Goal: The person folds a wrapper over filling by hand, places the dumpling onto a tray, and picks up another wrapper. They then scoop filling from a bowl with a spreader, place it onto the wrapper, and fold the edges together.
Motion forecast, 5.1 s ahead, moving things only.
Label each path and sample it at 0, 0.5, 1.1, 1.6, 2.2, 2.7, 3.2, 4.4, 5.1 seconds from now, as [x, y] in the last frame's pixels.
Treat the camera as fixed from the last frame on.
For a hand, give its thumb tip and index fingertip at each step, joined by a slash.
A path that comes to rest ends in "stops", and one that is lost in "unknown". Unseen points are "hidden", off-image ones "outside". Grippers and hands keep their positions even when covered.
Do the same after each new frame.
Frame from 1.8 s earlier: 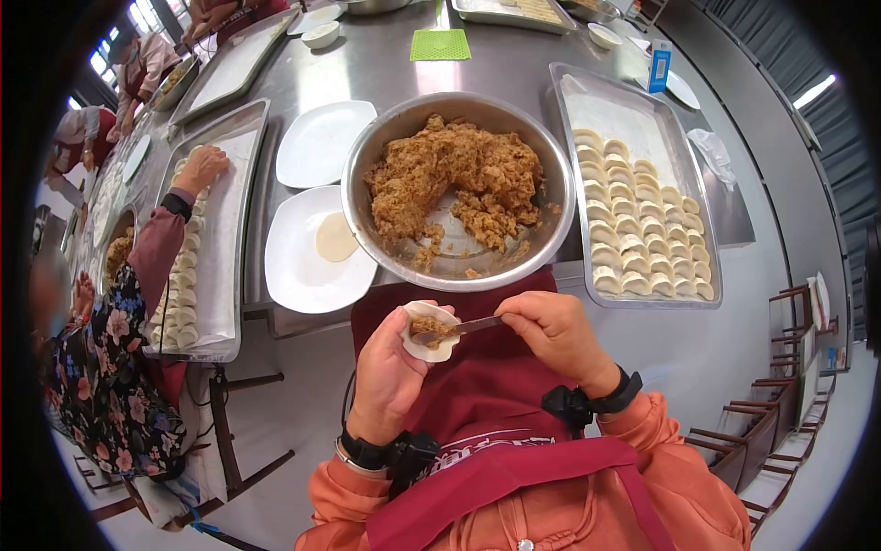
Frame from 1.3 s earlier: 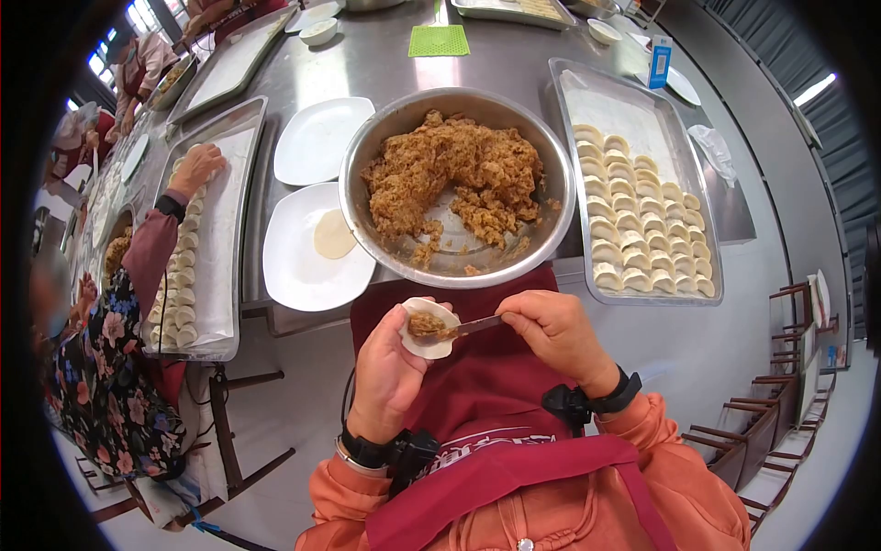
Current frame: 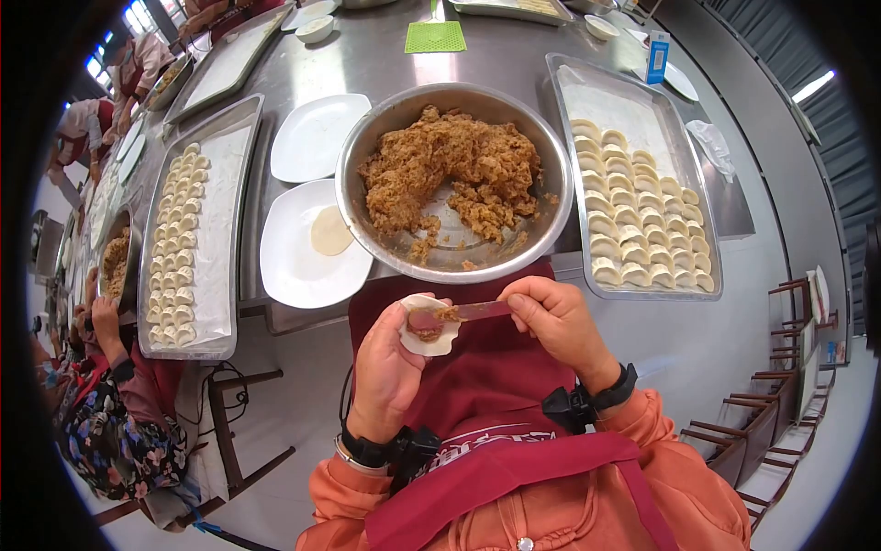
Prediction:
flat metal spreader: [468, 313] [466, 313] [464, 313] [465, 315] [492, 284] [508, 267] [507, 253] [523, 240] [523, 240]

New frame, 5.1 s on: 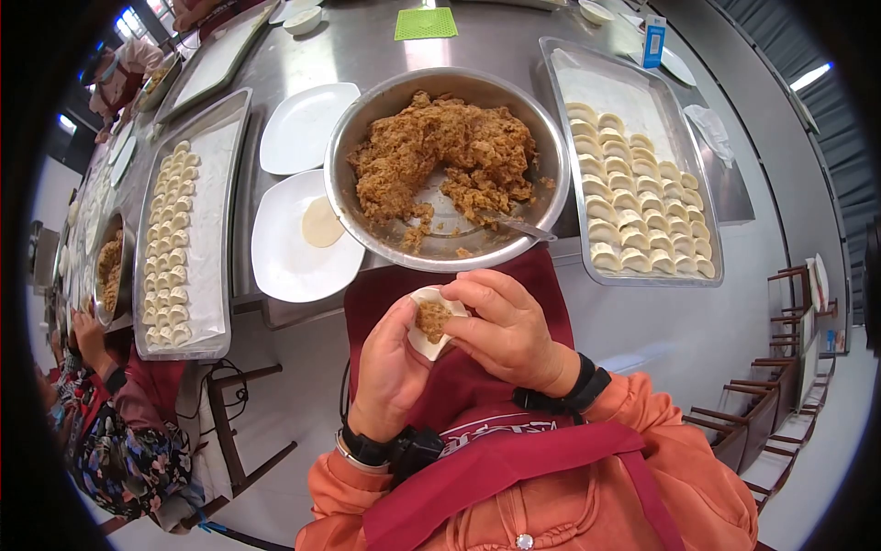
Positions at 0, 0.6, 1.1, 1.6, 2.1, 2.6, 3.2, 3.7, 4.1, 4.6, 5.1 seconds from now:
left hand: [402, 299]/[432, 286] [427, 311]/[440, 283] [455, 332]/[453, 292] [455, 336]/[447, 290] [444, 326]/[434, 288] unknown
right hand: [459, 334]/[456, 320] [451, 316]/[457, 301] [454, 313]/[460, 297] [455, 319]/[460, 302] [456, 323]/[464, 286] [455, 316]/[459, 284] [462, 307]/[470, 298] [463, 310]/[468, 294] [462, 309]/[464, 290] [460, 310]/[466, 302] [460, 314]/[467, 304]

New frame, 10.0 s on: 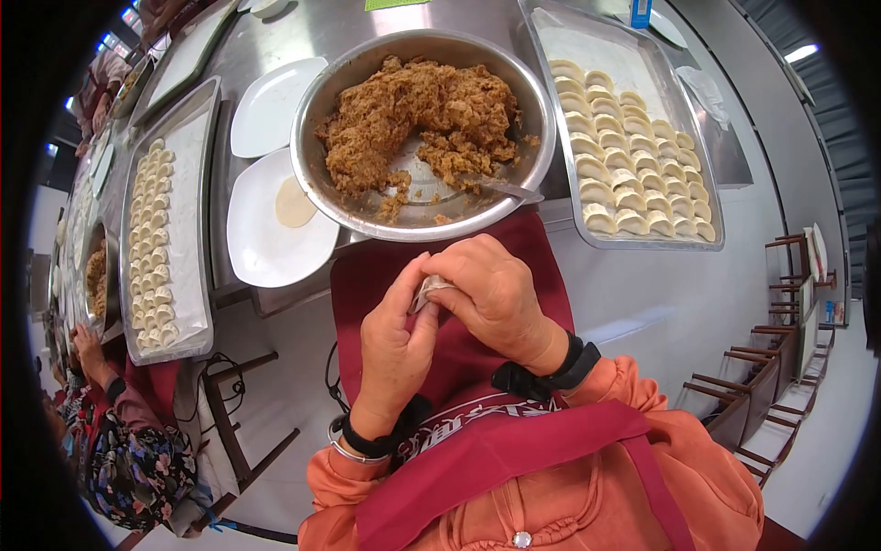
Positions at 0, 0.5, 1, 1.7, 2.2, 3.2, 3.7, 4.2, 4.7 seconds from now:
left hand: [429, 302]/[425, 257] [428, 300]/[408, 250] [435, 298]/[429, 264] [438, 293]/[437, 271] [434, 297]/[437, 267] [431, 300]/[433, 266] [437, 309]/[427, 258] [444, 310]/[424, 257] [444, 307]/[416, 253]
right hand: [439, 289]/[442, 277] [434, 288]/[437, 279] [440, 285]/[446, 275] [439, 281]/[443, 271] [437, 287]/[442, 278] [437, 299]/[444, 289] [433, 298]/[442, 290] [432, 299]/[436, 285] [425, 306]/[425, 291]

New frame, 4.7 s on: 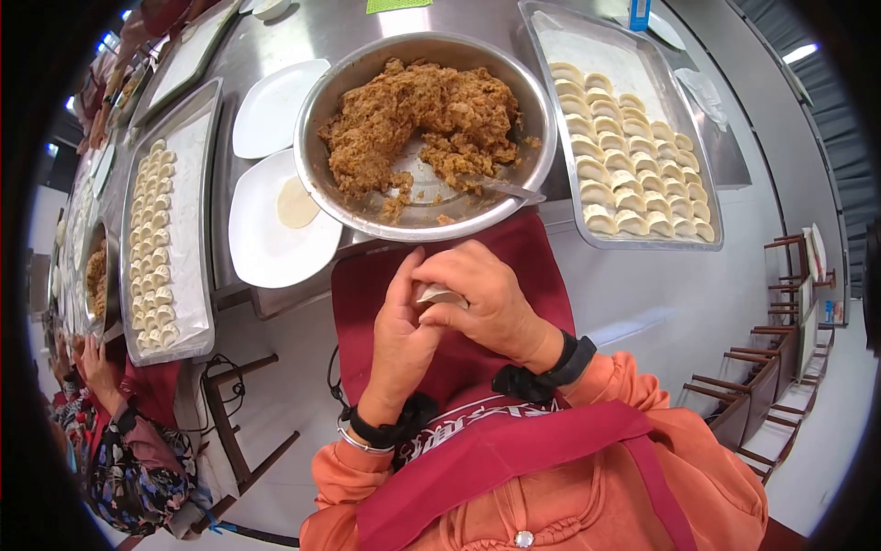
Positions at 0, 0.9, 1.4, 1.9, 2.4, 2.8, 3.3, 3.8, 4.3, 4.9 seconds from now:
filled dumpling wrapper: [439, 296] [425, 308] [425, 307] [432, 298] [433, 300] [440, 300] [467, 297] [490, 298] [685, 164] [660, 114]
left hand: [447, 307]/[419, 253] [448, 304]/[441, 266] [440, 304]/[438, 267] [435, 307]/[441, 268] [426, 311]/[439, 269] [420, 308]/[445, 268] [464, 301]/[472, 273] [499, 309]/[496, 270] [495, 296]/[504, 280] [486, 269]/[491, 259]
right hand: [429, 305]/[429, 291] [431, 308]/[427, 296] [434, 305]/[426, 295] [437, 301]/[424, 281] [441, 308]/[430, 274] [447, 314]/[437, 272] [479, 307]/[472, 280] [504, 307]/[499, 285] [677, 175]/[678, 155] [661, 117]/[660, 110]

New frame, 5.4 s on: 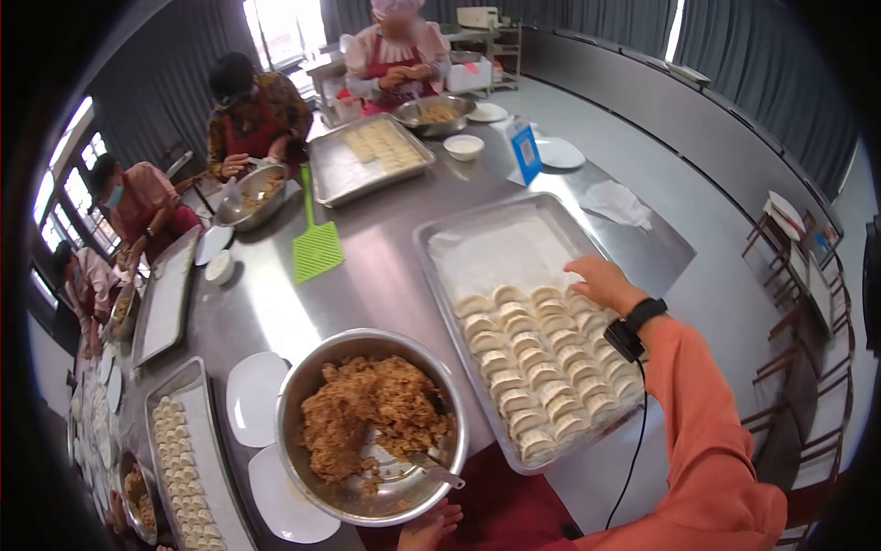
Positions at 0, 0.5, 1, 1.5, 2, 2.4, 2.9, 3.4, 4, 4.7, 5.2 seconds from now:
flat metal spreader: [436, 470] [436, 470] [436, 470] [436, 470] [436, 470] [436, 470] [433, 468] [419, 454] [417, 451] [428, 459] [431, 469]
round flat dough wrapper: [301, 487] [301, 487] [301, 487] [301, 487] [302, 484] [282, 511] [317, 540] [338, 548] [353, 550] [361, 550] [367, 550]
left hand: [442, 516]/[446, 502] [372, 547]/[379, 542] [287, 508]/[290, 506] [286, 485]/[286, 483] [296, 483]/[290, 479] [272, 513]/[275, 495] [301, 537]/[302, 521] [324, 545]/[328, 528] [339, 546]/[344, 529] [346, 545]/[354, 530] [348, 544]/[359, 531]
right hand: [575, 289]/[567, 271] [515, 517]/[501, 505] [474, 526]/[470, 521] [475, 508]/[470, 506] [475, 513]/[471, 509] [493, 516]/[488, 502] [449, 482]/[440, 468] [428, 457]/[425, 456] [425, 452]/[418, 452] [439, 454]/[431, 455] [440, 473]/[439, 468]

